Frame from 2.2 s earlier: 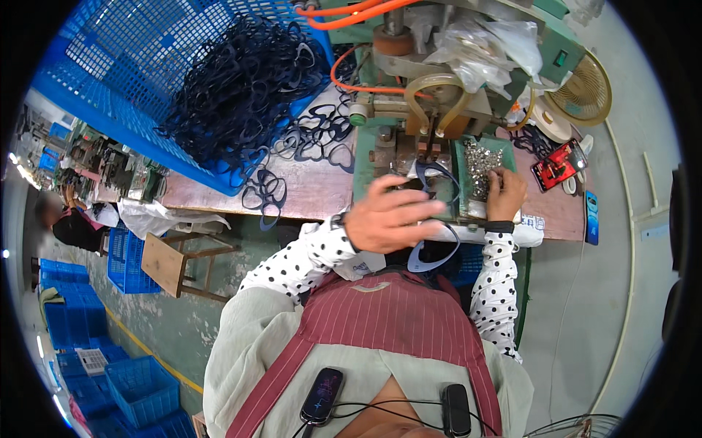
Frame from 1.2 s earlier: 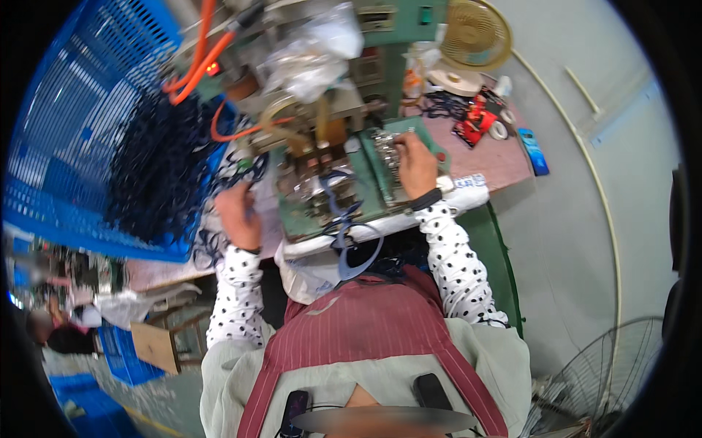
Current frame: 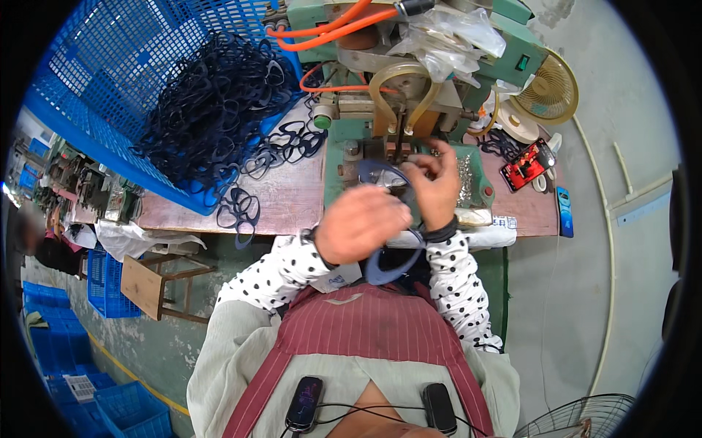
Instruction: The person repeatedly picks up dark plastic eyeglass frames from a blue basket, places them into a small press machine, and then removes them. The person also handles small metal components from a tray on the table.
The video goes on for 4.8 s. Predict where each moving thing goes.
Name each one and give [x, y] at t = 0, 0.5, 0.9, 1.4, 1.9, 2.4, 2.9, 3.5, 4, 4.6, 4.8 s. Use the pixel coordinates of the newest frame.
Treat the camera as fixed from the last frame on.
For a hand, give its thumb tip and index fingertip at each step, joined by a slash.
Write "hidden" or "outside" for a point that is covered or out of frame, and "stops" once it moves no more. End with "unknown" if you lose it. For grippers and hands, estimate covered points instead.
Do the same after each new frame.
navy heart-shaped eyeglass frame: [242, 219] [242, 219] [242, 219] [273, 189] [305, 194] [384, 199] [321, 158] [324, 119] [335, 141] [404, 223] [407, 222]
left hand: [387, 223]/[401, 210] [408, 241]/[422, 221] [344, 216]/[344, 197] [281, 190]/[277, 183] [307, 179]/[310, 168] [392, 237]/[412, 232] [332, 156]/[338, 134] [332, 129]/[340, 117] [341, 152]/[345, 133] [401, 229]/[421, 218] [402, 230]/[423, 220]
right hand: [407, 164]/[428, 143] [441, 175]/[445, 157] [460, 164]/[462, 160] [454, 169]/[457, 168] [448, 169]/[449, 162] [444, 166]/[446, 160] [410, 177]/[414, 166] [389, 170]/[412, 157] [396, 164]/[419, 153] [468, 190]/[476, 183] [462, 185]/[467, 183]

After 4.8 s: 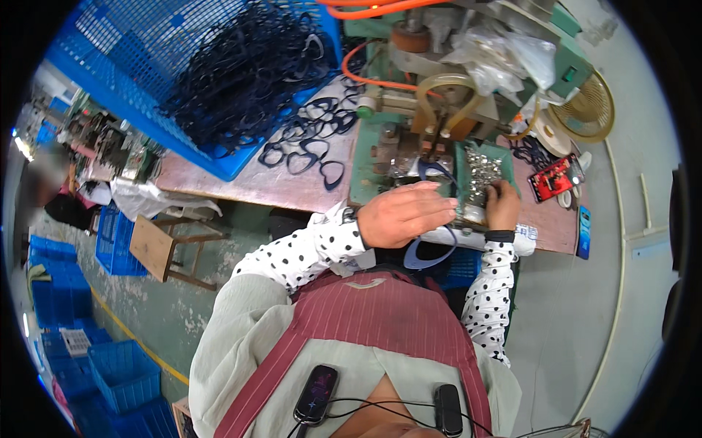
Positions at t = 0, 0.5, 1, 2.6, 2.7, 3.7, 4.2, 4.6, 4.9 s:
navy heart-shaped eyeglass frame: [285, 158] [279, 147] [293, 115] [428, 214] [428, 220] [428, 220] [428, 220] hidden hidden
navy heart-shaped eyeglass frame: hidden hidden hidden [304, 154] [304, 154] [328, 148] [421, 217] [413, 214] [380, 157]
left hand: [430, 221]/[453, 214] [293, 156]/[290, 149] [311, 125]/[309, 130] [425, 225]/[449, 223] [415, 218]/[436, 212] [332, 147]/[339, 131] [425, 225]/[444, 214] [417, 213]/[437, 203] [388, 155]/[402, 133]
right hand: [491, 187]/[495, 185] [504, 184]/[505, 180] [496, 178]/[497, 172] [487, 175]/[492, 173] [489, 175]/[493, 173] [479, 166]/[482, 165] [432, 162]/[447, 146] [428, 160]/[451, 135] [427, 159]/[452, 135]

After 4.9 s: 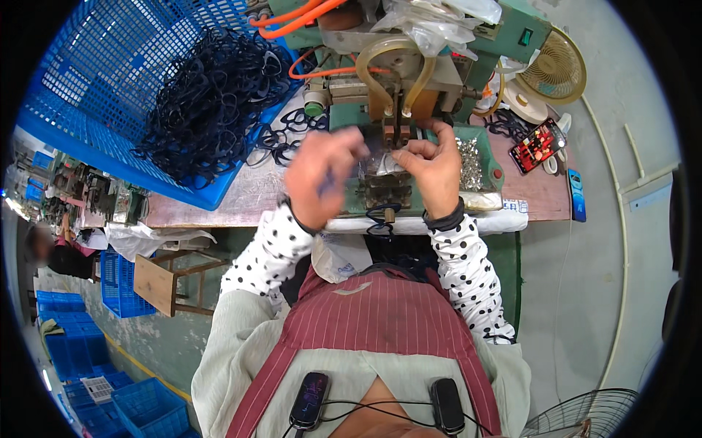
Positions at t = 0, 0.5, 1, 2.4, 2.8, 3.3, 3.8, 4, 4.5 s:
navy heart-shaped eyeglass frame: [340, 164] [407, 210] [398, 218] [399, 209] hidden hidden hidden hidden hidden
navy heart-shaped eyeglass frame: [306, 191] [306, 191] [306, 191] [317, 169] [410, 213] [407, 211] [401, 212] stops
left hand: [349, 160]/[357, 136] [404, 219]/[427, 209] [382, 234]/[385, 205] [316, 168]/[316, 156] [409, 224]/[426, 210] [410, 223]/[425, 207] [291, 149]/[291, 143] [275, 143]/[274, 140] [325, 180]/[336, 167]
right hand: [394, 155]/[417, 125] [466, 161]/[475, 150] [464, 160]/[466, 160] [395, 156]/[414, 133] [438, 142]/[455, 123] [462, 165]/[467, 161] [476, 162]/[478, 158] [466, 160]/[470, 154] [445, 151]/[444, 142]

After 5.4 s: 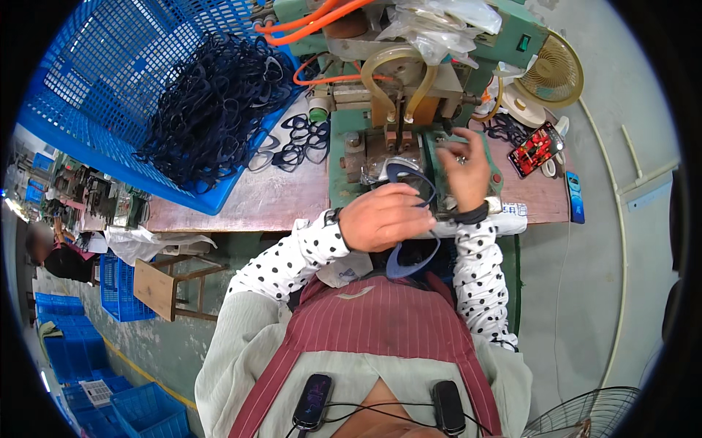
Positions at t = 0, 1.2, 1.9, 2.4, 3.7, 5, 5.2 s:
navy heart-shaped eyeglass frame: hidden [282, 159] [276, 135] [342, 188] [382, 217] hidden hidden
navy heart-shaped eyeglass frame: hidden hidden hidden hidden [300, 145] [400, 235] [410, 219]
left hand: [407, 228]/[431, 219] [284, 169]/[282, 163] [276, 130]/[283, 129] [351, 181]/[354, 161] [299, 150]/[307, 137] [403, 239]/[422, 232] [404, 229]/[433, 219]
right hand: [441, 150]/[456, 133] [471, 168]/[472, 163] [418, 167]/[414, 156] [397, 158]/[418, 135] [466, 163]/[469, 162] [396, 158]/[416, 132] [430, 150]/[447, 129]

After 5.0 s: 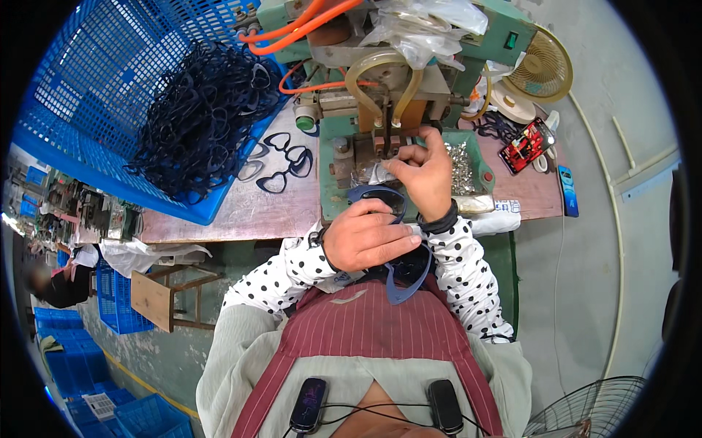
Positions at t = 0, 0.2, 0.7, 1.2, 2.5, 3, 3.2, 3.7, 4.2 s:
navy heart-shaped eyeglass frame: [393, 241] [402, 224] [400, 219] [396, 233] [396, 233] hidden hidden hidden hidden
navy heart-shaped eyeglass frame: [287, 148] [287, 148] [287, 148] [278, 154] [393, 239] [400, 219] [407, 219] [379, 222] [379, 222]
left hand: [396, 243]/[415, 236] [396, 233]/[426, 223] [397, 230]/[426, 219] [281, 154]/[286, 151] [395, 238]/[415, 229] [395, 228]/[423, 217] [398, 228]/[427, 218] [279, 165]/[271, 168] [283, 171]/[272, 176]
right hand: [386, 162]/[405, 134] [420, 152]/[437, 130] [450, 171]/[454, 165] [455, 165]/[459, 164] [387, 162]/[403, 139] [462, 167]/[468, 157] [456, 177]/[463, 168] [456, 166]/[458, 165] [450, 164]/[452, 159]

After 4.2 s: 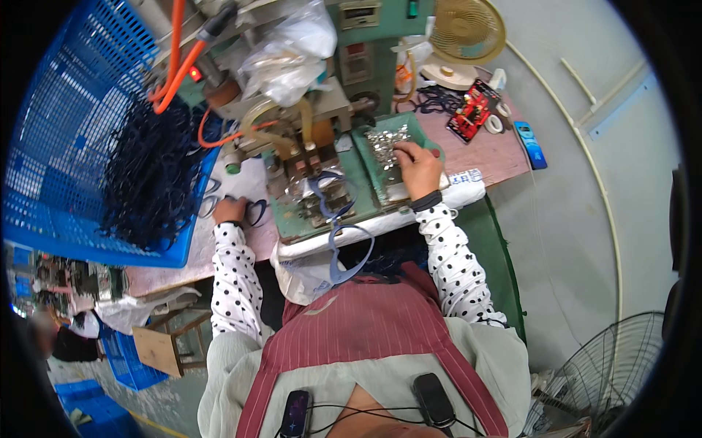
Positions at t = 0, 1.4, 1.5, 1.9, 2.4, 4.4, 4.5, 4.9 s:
navy heart-shaped eyeglass frame: [338, 227] [349, 215] [349, 216] hidden hidden hidden hidden hidden
navy heart-shaped eyeglass frame: [244, 211] [217, 165] [257, 216] [345, 222] [350, 214] stops
bunch of navy eyeglass frames: hidden hidden hidden hidden [208, 121] [189, 232] [188, 226] [179, 230]
left hand: [243, 197]/[234, 204] [239, 173]/[238, 159] [281, 215]/[277, 202] [346, 231]/[354, 214] [283, 205]/[275, 182] [236, 237]/[226, 243] [235, 233]/[225, 238] [218, 220]/[209, 221]
right hand: [395, 152]/[396, 146] [319, 168]/[336, 133] [325, 166]/[340, 131] [411, 152]/[420, 139] [414, 156]/[416, 153] [415, 144]/[417, 139] [414, 145]/[417, 139] [412, 149]/[415, 145]

